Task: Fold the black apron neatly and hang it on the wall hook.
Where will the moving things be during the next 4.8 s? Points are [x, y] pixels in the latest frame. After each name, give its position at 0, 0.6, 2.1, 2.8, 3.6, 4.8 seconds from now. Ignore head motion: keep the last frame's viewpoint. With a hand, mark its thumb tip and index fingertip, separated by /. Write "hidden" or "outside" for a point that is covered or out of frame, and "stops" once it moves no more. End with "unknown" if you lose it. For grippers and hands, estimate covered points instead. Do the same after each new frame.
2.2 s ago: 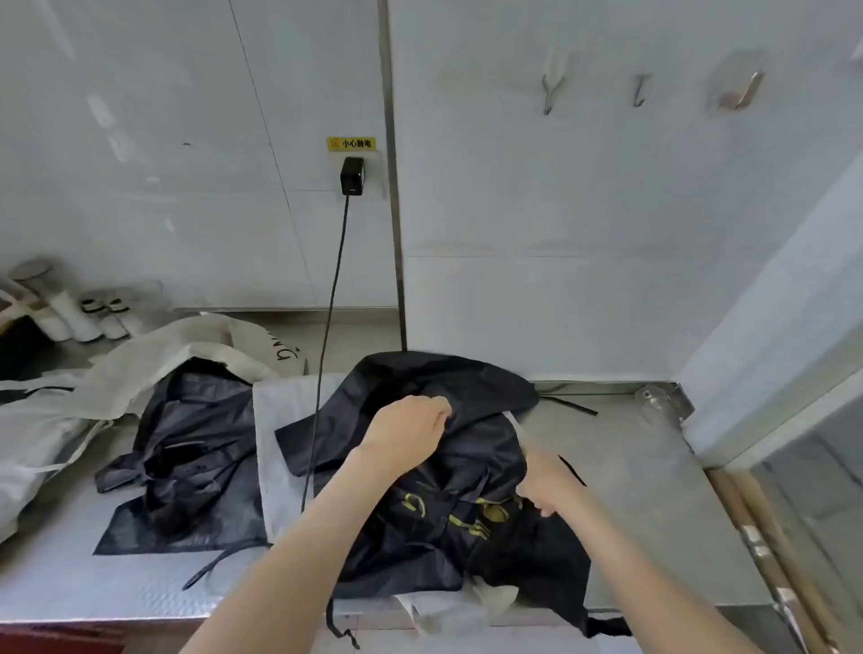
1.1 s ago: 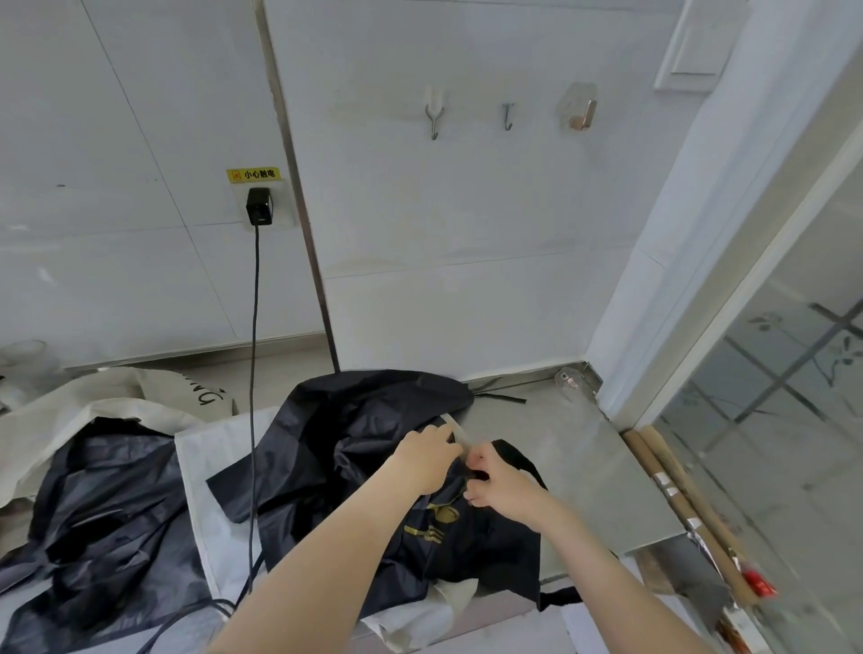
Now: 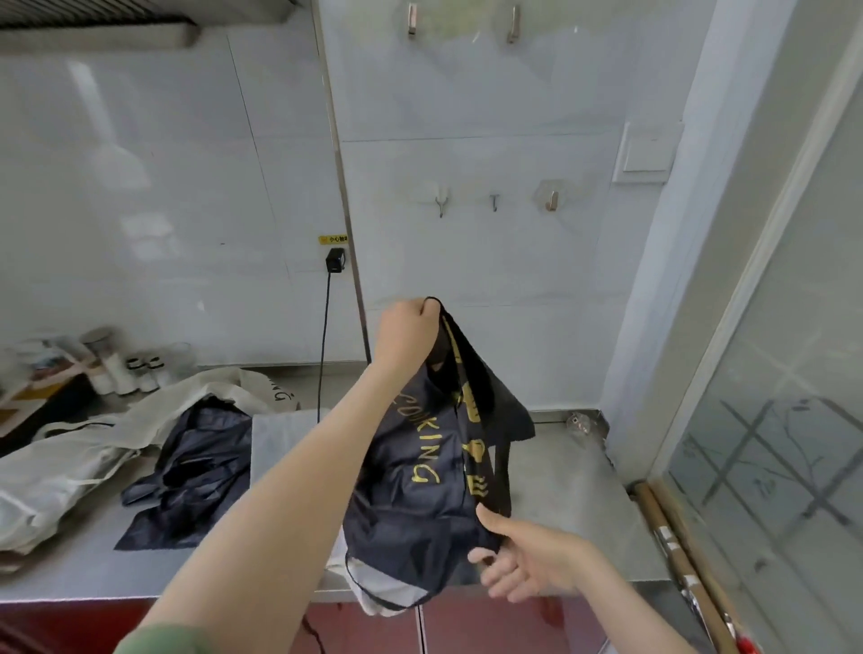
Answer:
black apron with gold COOKING print: [431, 465] [426, 451] [410, 559] [419, 532] [400, 576] [446, 562]
left hand: [427, 302]/[420, 322] [386, 217]/[397, 238] [363, 397]/[381, 420] [334, 384]/[349, 391] [351, 386]/[366, 395] [404, 428]/[424, 426]
right hand: [470, 504]/[473, 572] [545, 376]/[535, 396] [481, 412]/[462, 432] [534, 393]/[516, 392] [536, 546]/[541, 556] [564, 464]/[532, 476]

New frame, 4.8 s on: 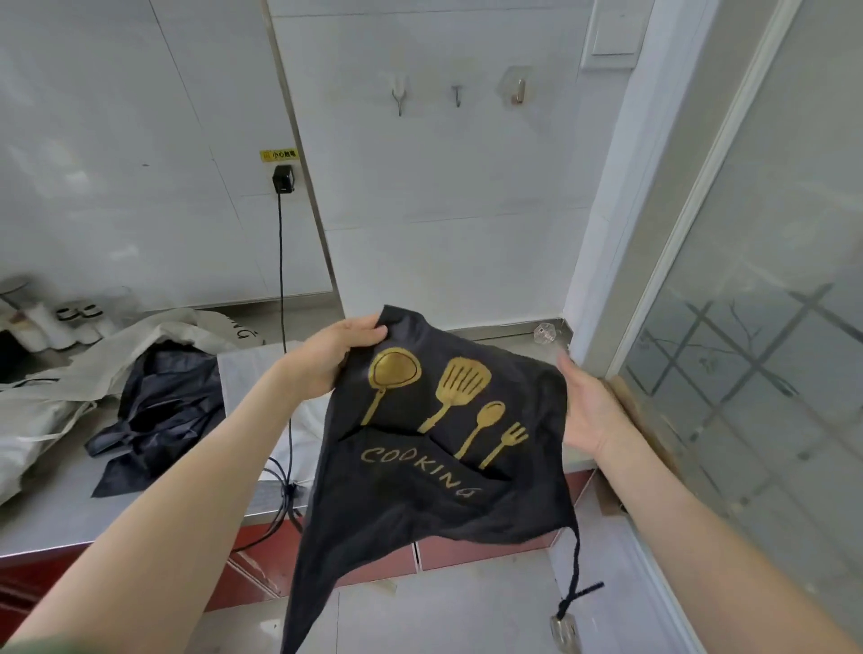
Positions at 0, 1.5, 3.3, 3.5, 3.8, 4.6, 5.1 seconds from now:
black apron with gold COOKING print: [438, 452] [431, 472] [470, 443] [455, 411] [442, 389] [420, 378] [422, 377]
left hand: [387, 334]/[406, 332] [344, 307]/[360, 302] unknown
right hand: [542, 354]/[510, 371] [528, 274]/[507, 251] [519, 341]/[515, 347] [501, 294]/[496, 300] [461, 262]/[457, 267] [465, 317]/[467, 285] [470, 329]/[467, 329]

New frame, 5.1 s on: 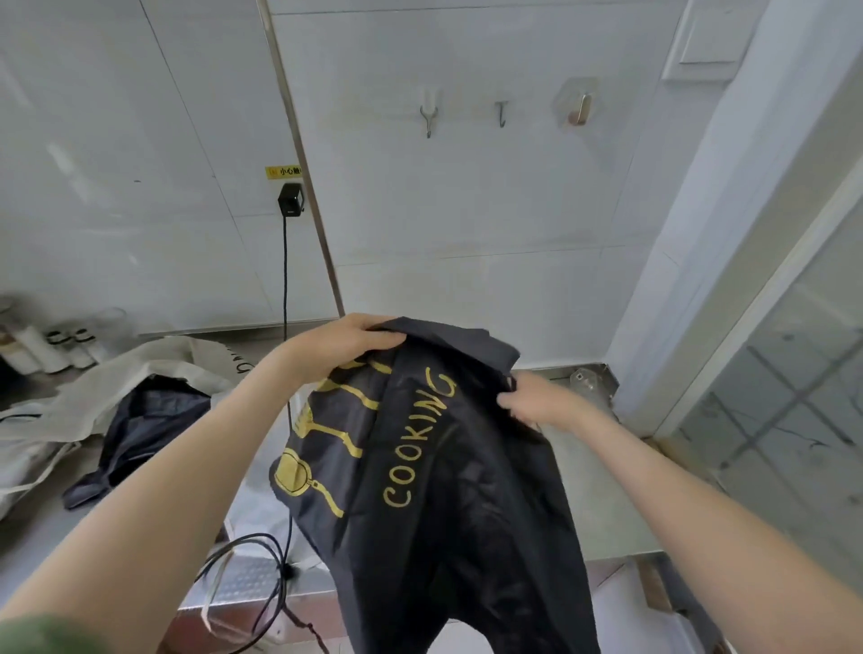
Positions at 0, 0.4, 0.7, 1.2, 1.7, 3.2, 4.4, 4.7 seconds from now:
black apron with gold COOKING print: [445, 472] [485, 384] [484, 402] [452, 482] [480, 538] [430, 487] [467, 483] [471, 482]
left hand: [406, 335]/[418, 335] [316, 274]/[318, 287] [352, 383]/[350, 381] [374, 440]/[361, 427] [386, 438]/[371, 447] [427, 363]/[441, 362] [351, 401]/[354, 418] [360, 448]/[343, 436]
right hand: [505, 402]/[503, 405] [548, 286]/[534, 251] [534, 408]/[533, 409] [510, 452]/[505, 413] [492, 473]/[496, 466] [438, 407]/[435, 410] [493, 461]/[499, 425] [487, 439]/[493, 396]

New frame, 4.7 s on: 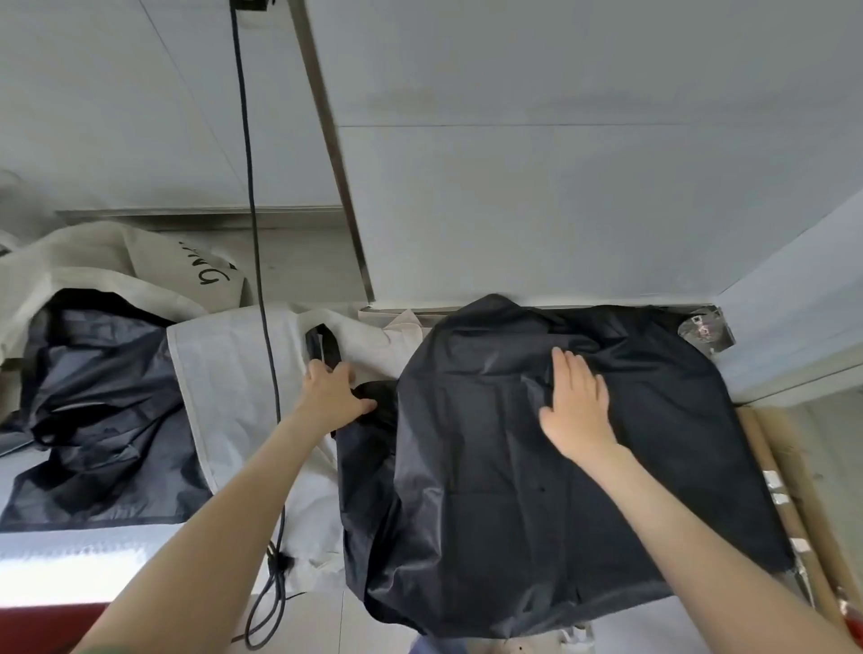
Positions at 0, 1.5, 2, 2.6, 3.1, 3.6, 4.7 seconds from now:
black apron with gold COOKING print: [526, 465] [520, 467] [521, 494] [527, 504] [524, 492] [548, 515] [569, 548]
left hand: [375, 402]/[351, 382] [465, 481]/[447, 482] outside/[408, 613] [354, 606]/[377, 571] [301, 646]/[334, 603] [369, 557]/[358, 552] [324, 570]/[315, 560]
right hand: [546, 404]/[560, 346] [597, 488]/[618, 464] [593, 613]/[603, 620] outside [383, 645]/outside [479, 596]/[429, 599] outside/[668, 636]

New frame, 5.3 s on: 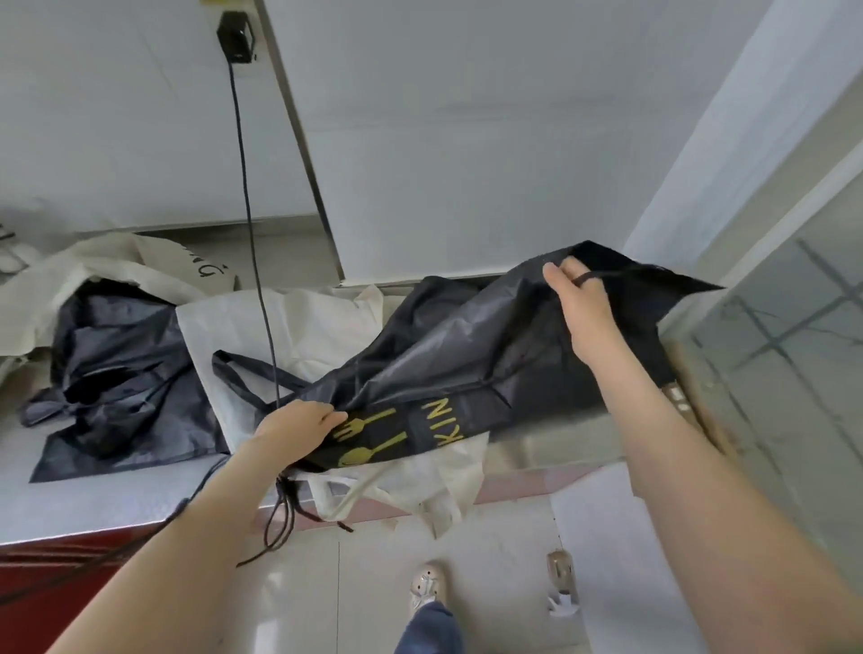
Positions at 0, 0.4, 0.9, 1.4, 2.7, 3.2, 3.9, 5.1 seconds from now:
black apron with gold COOKING print: [485, 364] [474, 351] [460, 350] [444, 350] [450, 349] [467, 369] [470, 387] [498, 395]
left hand: [337, 406]/[333, 409] [323, 368]/[319, 384] [314, 387]/[306, 394] [288, 368]/[280, 380] [312, 406]/[295, 416] [392, 351]/[393, 333] [409, 371]/[410, 374] [490, 312]/[496, 315]
right hand: [541, 266]/[543, 278] [389, 396]/[405, 322] [420, 396]/[421, 362] [335, 420]/[304, 362] [364, 355]/[360, 343] [546, 414]/[563, 385] [567, 434]/[574, 437] [577, 315]/[585, 309]

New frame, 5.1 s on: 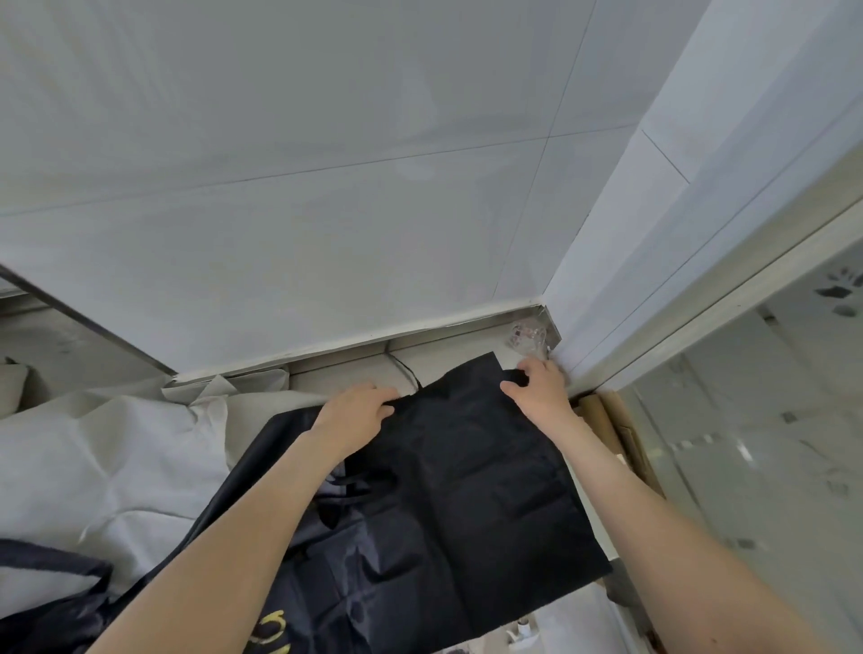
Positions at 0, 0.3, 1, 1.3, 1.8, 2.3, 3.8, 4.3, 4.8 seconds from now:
black apron with gold COOKING print: [405, 519] [404, 526] [398, 524] [390, 524] [412, 526] [416, 537] [383, 553] [379, 548] [397, 547]
left hand: [390, 398]/[400, 395] [395, 398]/[417, 385] [375, 432]/[370, 425] [353, 418]/[367, 403] [345, 431]/[344, 434] [387, 414]/[373, 436] [281, 502]/[271, 511] [285, 484]/[285, 490] [280, 504]/[280, 506]
right hand: [503, 382]/[515, 367] [495, 389]/[505, 391] [559, 394]/[558, 397] [538, 398]/[545, 420] [593, 410]/[595, 409] [400, 471]/[408, 411] [304, 434]/[317, 429] [302, 406]/[307, 419] [338, 387]/[351, 339]

